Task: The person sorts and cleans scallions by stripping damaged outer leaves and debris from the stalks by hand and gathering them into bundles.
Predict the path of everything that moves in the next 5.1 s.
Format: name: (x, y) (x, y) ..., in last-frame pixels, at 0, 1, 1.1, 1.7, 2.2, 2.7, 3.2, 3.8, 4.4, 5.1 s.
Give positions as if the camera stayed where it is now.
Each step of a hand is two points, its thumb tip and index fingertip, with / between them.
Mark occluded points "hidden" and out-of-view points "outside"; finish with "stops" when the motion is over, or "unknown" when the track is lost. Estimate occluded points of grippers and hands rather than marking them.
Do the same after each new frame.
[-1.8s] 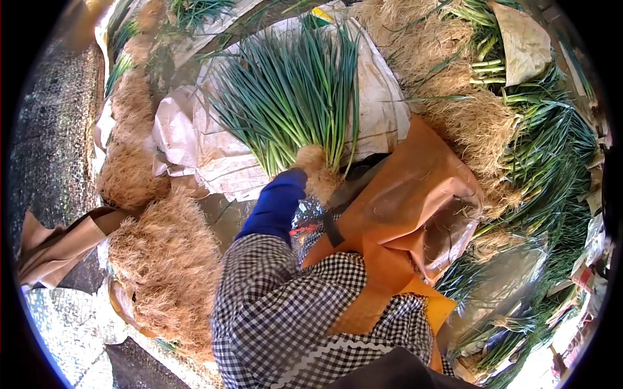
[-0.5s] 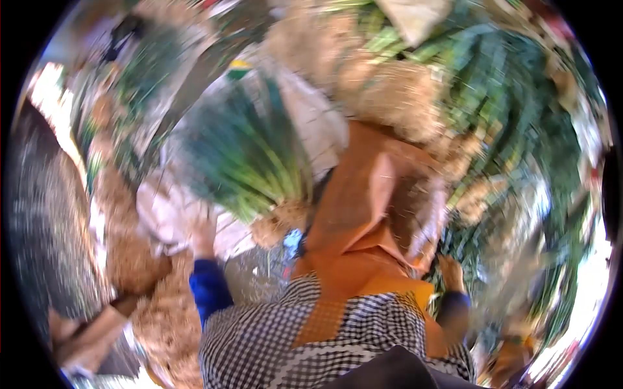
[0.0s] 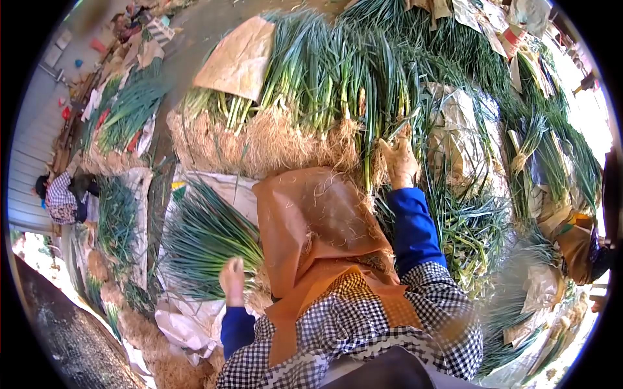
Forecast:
bunch of scallions with roots: (368, 156) (376, 184) (378, 182) (388, 177) (393, 184) (400, 181) (366, 164) (369, 171) (376, 176) (303, 140)
left hand: (243, 263)/(241, 264) (388, 207)/(389, 200) (388, 207)/(387, 200) (392, 196)/(389, 192) (389, 206)/(398, 215) (389, 203)/(401, 214) (363, 199)/(369, 200) (376, 206)/(379, 204) (377, 215)/(378, 211) (318, 168)/(328, 169)
right hand: (380, 146)/(394, 143) (462, 203)/(465, 202) (451, 195)/(457, 193) (395, 201)/(392, 205) (426, 199)/(427, 198) (427, 225)/(422, 234) (437, 217)/(442, 226) (425, 224)/(424, 232) (382, 203)/(383, 206) (367, 191)/(369, 190)

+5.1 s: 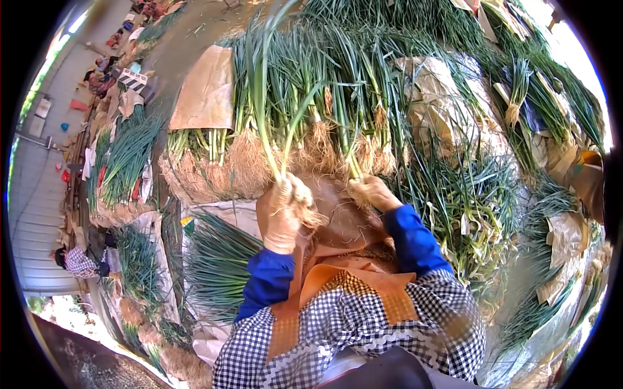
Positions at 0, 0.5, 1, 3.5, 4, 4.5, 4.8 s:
bunch of scallions with roots: (275, 156) (349, 182) (352, 183) (339, 184) (342, 189) (341, 185) (260, 145)
left hand: (288, 183)/(298, 180) (368, 214)/(370, 211) (369, 212)/(367, 206) (345, 209)/(351, 210) (362, 218)/(362, 218) (354, 219)/(357, 218) (277, 189)/(283, 170)
right hand: (355, 187)/(358, 185) (365, 172)/(358, 176) (385, 177)/(386, 186) (381, 209)/(379, 219) (347, 165)/(348, 149) (528, 101)/(522, 92) (423, 154)/(433, 160)

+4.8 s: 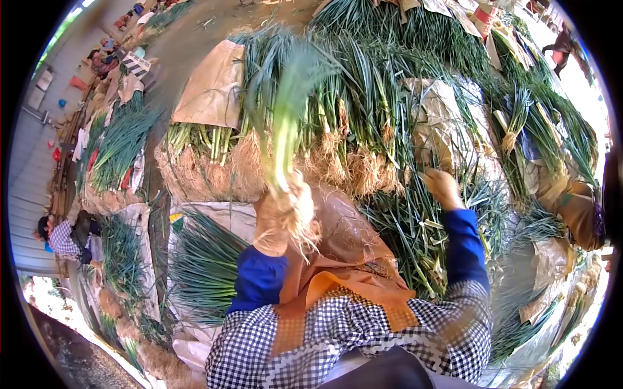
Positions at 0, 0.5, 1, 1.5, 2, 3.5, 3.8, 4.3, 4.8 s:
bunch of scallions with roots: (282, 151) (297, 165) (329, 191) (331, 187) (325, 195) (314, 170) (307, 171) (314, 178) (335, 191)
left hand: (295, 197)/(302, 178) (330, 190)/(332, 186) (370, 221)/(376, 219) (364, 211)/(368, 211) (363, 222)/(362, 215) (331, 204)/(339, 194) (330, 205)/(334, 198) (337, 211)/(340, 204) (364, 219)/(367, 215)
right hand: (425, 175)/(433, 180) (370, 157)/(363, 162) (367, 186)/(370, 190) (449, 223)/(454, 227) (355, 175)/(356, 181) (408, 159)/(417, 163) (397, 139)/(397, 141) (397, 143)/(404, 143) (376, 216)/(377, 220)

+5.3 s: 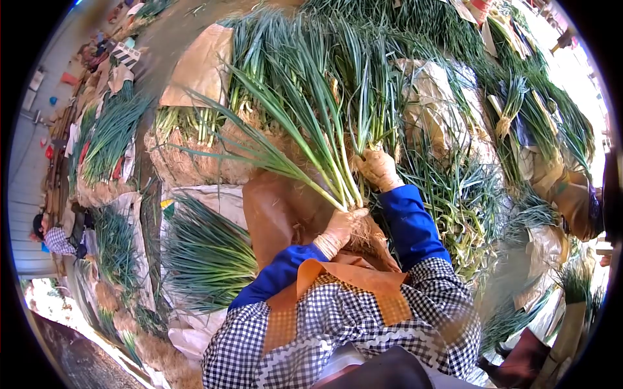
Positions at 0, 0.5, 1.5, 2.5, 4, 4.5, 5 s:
bunch of scallions with roots: (329, 173) (323, 172) (269, 153) (265, 196) (77, 162) (212, 148) (302, 174)
left hand: (364, 210)/(363, 200) (356, 203)/(358, 199) (292, 197)/(306, 168) (287, 227)/(293, 218) (109, 174)/(112, 147) (242, 179)/(254, 167) (340, 204)/(352, 195)
right hand: (355, 158)/(363, 158) (356, 180)/(365, 186) (380, 129)/(390, 137) (381, 239)/(382, 232) (154, 112)/(145, 104) (339, 73)/(338, 60) (363, 204)/(361, 197)

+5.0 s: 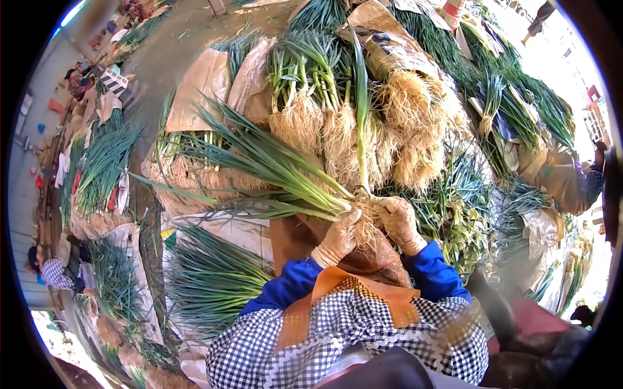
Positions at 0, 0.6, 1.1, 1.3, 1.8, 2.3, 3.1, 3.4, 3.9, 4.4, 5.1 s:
bunch of scallions with roots: (316, 190) (337, 193) (327, 188) (325, 187) (322, 194) (322, 186) (298, 162) (333, 196) (338, 199) (340, 195) (327, 199)
left hand: (355, 213)/(364, 204) (387, 216)/(385, 210) (363, 214)/(368, 202) (357, 215)/(364, 203) (366, 217)/(366, 205) (346, 212)/(354, 203) (328, 206)/(332, 180) (361, 223)/(367, 215) (373, 218)/(378, 211) (371, 217)/(377, 210) (363, 219)/(370, 213)
right hand: (377, 209)/(374, 203) (361, 162)/(376, 163) (431, 195)/(433, 200) (373, 160)/(370, 166) (361, 196)/(372, 198) (391, 202)/(394, 198) (366, 128)/(370, 126) (387, 195)/(383, 192) (408, 235)/(417, 240) (373, 181)/(366, 160) (382, 164)/(367, 170)

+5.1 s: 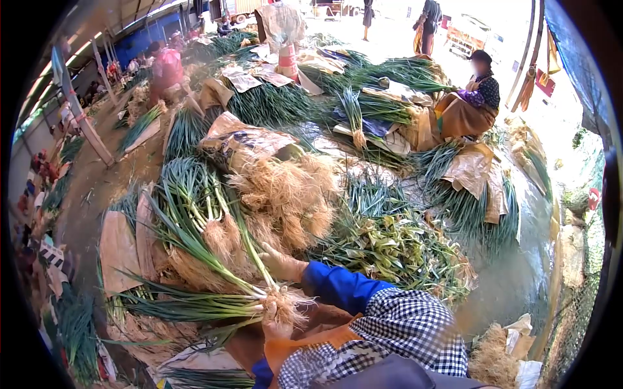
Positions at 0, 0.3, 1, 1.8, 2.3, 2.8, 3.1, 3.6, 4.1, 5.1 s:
bunch of scallions with roots: (238, 300) (239, 303) (245, 311) (249, 307) (244, 309) (243, 308) (241, 308) (236, 309) (214, 315) outside
left hand: (277, 298)/(281, 290) (279, 304)/(283, 296) (273, 314)/(276, 306) (278, 310)/(280, 303) (278, 312)/(278, 304) (274, 313)/(276, 304) (273, 315)/(274, 306) (264, 317)/(265, 306) (235, 337)/(245, 319) unknown
right hand: (262, 249)/(254, 261) (244, 271)/(250, 267) (333, 277)/(335, 285) (348, 271)/(360, 275) (268, 289)/(275, 289) (273, 288)/(278, 281) (298, 311)/(305, 313) (254, 253)/(256, 260) (320, 272)/(317, 266) outside

